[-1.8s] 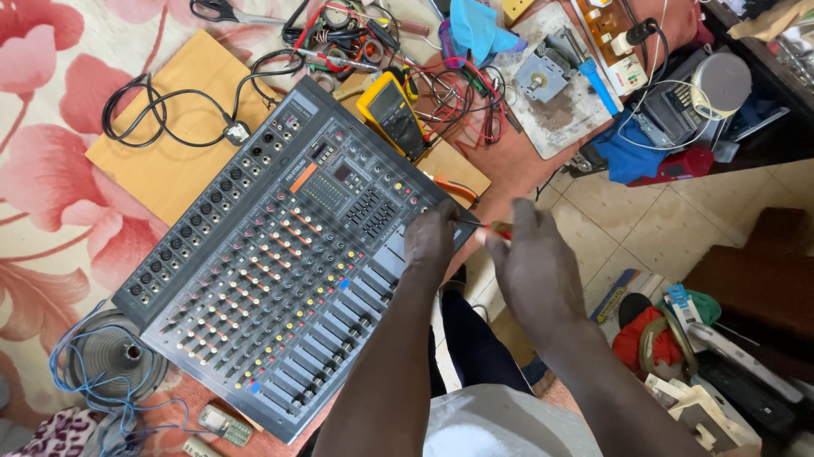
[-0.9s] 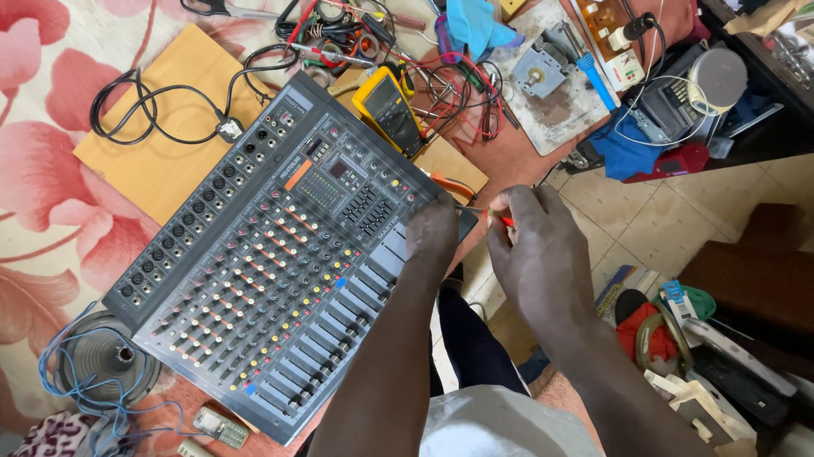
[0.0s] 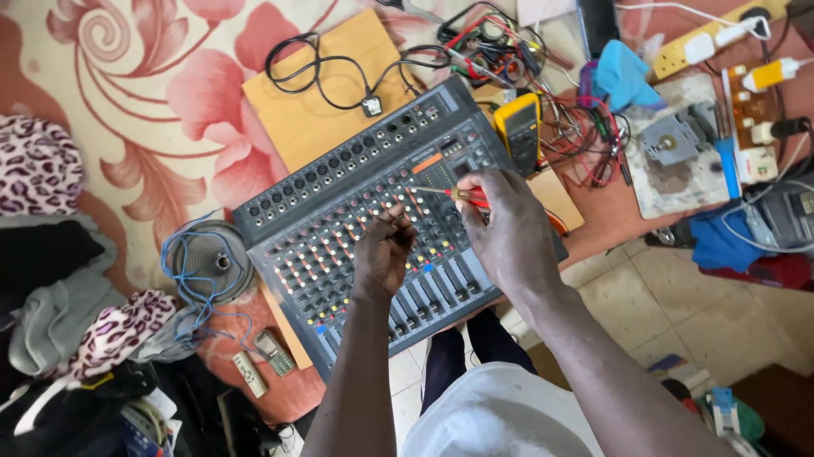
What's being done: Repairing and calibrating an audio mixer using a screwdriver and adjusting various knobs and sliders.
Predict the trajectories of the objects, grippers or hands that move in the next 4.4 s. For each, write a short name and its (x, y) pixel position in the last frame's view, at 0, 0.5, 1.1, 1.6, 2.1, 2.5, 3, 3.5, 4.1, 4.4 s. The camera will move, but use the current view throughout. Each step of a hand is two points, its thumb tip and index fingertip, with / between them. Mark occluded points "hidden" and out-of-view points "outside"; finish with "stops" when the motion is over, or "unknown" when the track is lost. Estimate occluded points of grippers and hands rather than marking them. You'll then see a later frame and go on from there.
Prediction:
red-handled screwdriver: (468, 196) (444, 199) (396, 230) (359, 254) (336, 270) (325, 278) (242, 294) (211, 284) stops
left hand: (395, 225)/(402, 207) (383, 226)/(388, 214) (363, 260)/(367, 245) (349, 280)/(351, 265) (341, 300)/(343, 285) (314, 313)/(319, 303) (277, 288)/(268, 279) (275, 286)/(256, 273) stops
right hand: (460, 207)/(461, 186) (438, 207)/(433, 189) (398, 239)/(385, 219) (362, 267)/(346, 247) (349, 278)/(326, 269) (331, 286)/(313, 274) (250, 304)/(237, 289) (214, 290)/(204, 277) (206, 292)/(195, 282) (213, 291)/(203, 280)

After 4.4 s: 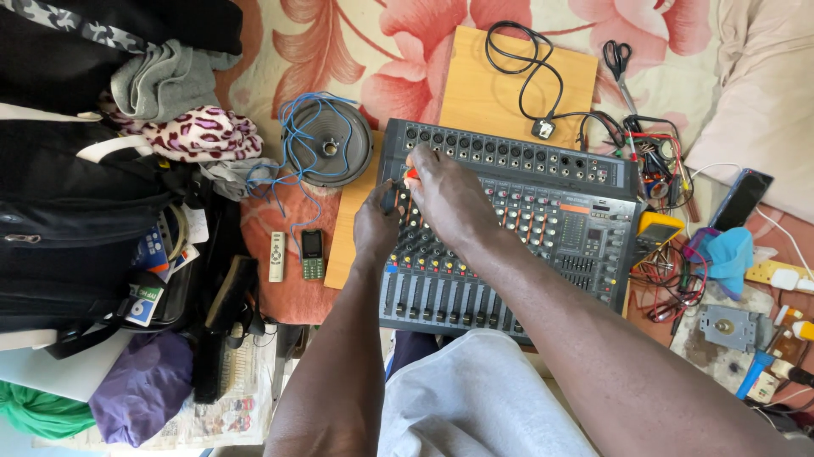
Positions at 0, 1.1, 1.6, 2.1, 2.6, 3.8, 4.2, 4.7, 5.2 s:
red-handled screwdriver: (410, 176) (396, 181) (388, 178) (379, 176) (371, 173) (383, 172) (383, 177) (387, 174) (409, 171)
left hand: (400, 209)/(390, 182) (401, 207)/(392, 182) (393, 196)/(395, 194) (394, 194)/(394, 188) (399, 187)/(395, 181) (404, 185)/(390, 180) (403, 183)/(389, 178) (393, 183)/(389, 179) (387, 185)/(392, 184)
right hand: (410, 183)/(409, 168) (400, 174)/(399, 165) (405, 181)/(406, 174) (369, 172)/(367, 168) (377, 173)/(374, 173) (403, 165)/(398, 157) (399, 168)/(390, 159) (404, 167)/(396, 158) (421, 169)/(412, 154)

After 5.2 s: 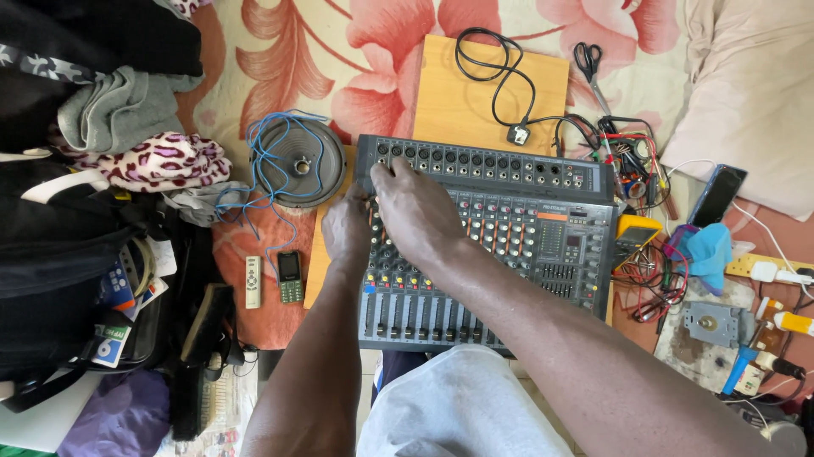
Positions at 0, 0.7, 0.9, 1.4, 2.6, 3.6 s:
red-handled screwdriver: (374, 198) (390, 192) (390, 198) (367, 249) (365, 271) (364, 274)
left hand: (360, 205)/(365, 203) (348, 198)/(343, 208) (329, 212)/(337, 231) (345, 270)/(351, 261) (357, 280)/(360, 267) (358, 279)/(360, 267)
right hand: (387, 196)/(377, 179) (400, 192)/(391, 163) (393, 205)/(384, 176) (366, 252)/(362, 238) (363, 273)/(363, 258) (363, 276)/(360, 260)

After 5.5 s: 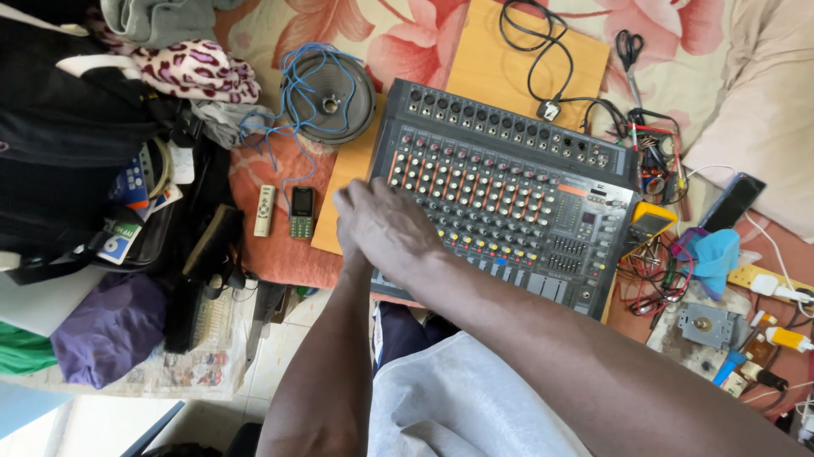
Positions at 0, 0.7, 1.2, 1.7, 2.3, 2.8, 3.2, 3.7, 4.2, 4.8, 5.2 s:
red-handled screwdriver: hidden hidden hidden hidden hidden hidden hidden hidden hidden (415, 210) (501, 164)
left hand: (369, 200)/(372, 192) (373, 202)/(367, 195) (376, 197)/(384, 191) (387, 219)/(377, 202) (351, 205)/(344, 199) (373, 205)/(368, 204) (373, 198)/(371, 200) (336, 213)/(347, 212) (355, 242)/(351, 235) (389, 218)/(382, 209) (465, 202)/(465, 197)
right hand: (346, 208)/(353, 208) (376, 206)/(377, 202) (337, 201)/(331, 205) (368, 205)/(370, 201) (361, 192)/(363, 193) (375, 199)/(378, 197) (361, 192)/(367, 184) (380, 217)/(372, 201) (375, 240)/(368, 226) (422, 208)/(418, 194) (486, 175)/(501, 145)

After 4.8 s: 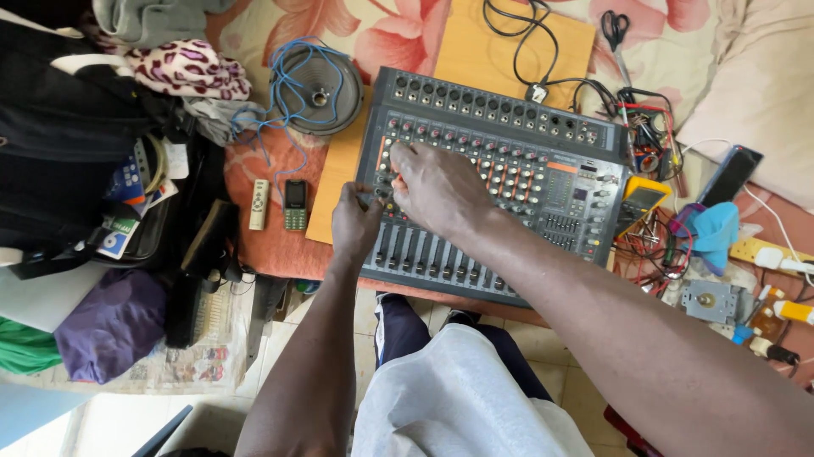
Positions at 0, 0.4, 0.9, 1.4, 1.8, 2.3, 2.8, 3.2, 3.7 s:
red-handled screwdriver: (397, 182) (477, 129) (531, 128) (526, 134) (525, 137) (516, 142) (515, 144) (515, 154) (519, 156)
left hand: (379, 201)/(372, 193) (452, 180)/(454, 177) (475, 193)/(480, 174) (471, 191)/(478, 175) (475, 190)/(479, 175) (479, 182)/(480, 176) (474, 183)/(474, 179) (481, 175)/(472, 185) (474, 176)/(472, 185)
right hand: (404, 179)/(399, 166) (464, 141)/(475, 109) (524, 132)/(530, 96) (518, 141)/(523, 111) (518, 145)/(524, 117) (510, 148)/(516, 122) (507, 151)/(514, 121) (508, 158)/(514, 129) (511, 162)/(525, 133)

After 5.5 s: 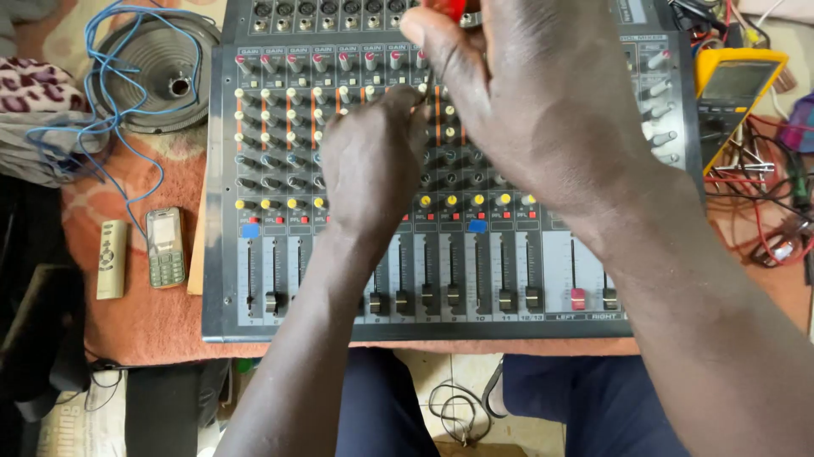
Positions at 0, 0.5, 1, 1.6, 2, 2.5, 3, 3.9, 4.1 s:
red-handled screwdriver: hidden hidden (767, 113) outside outside outside (674, 285) (446, 276) hidden
left hand: (422, 104)/(413, 126) (553, 144)/(526, 158) (646, 171)/(619, 195) (715, 256)/(703, 232) (688, 302)/(669, 290) (640, 282)/(622, 253) (231, 248)/(219, 247) (205, 259)/(219, 237) (213, 266)/(219, 240)

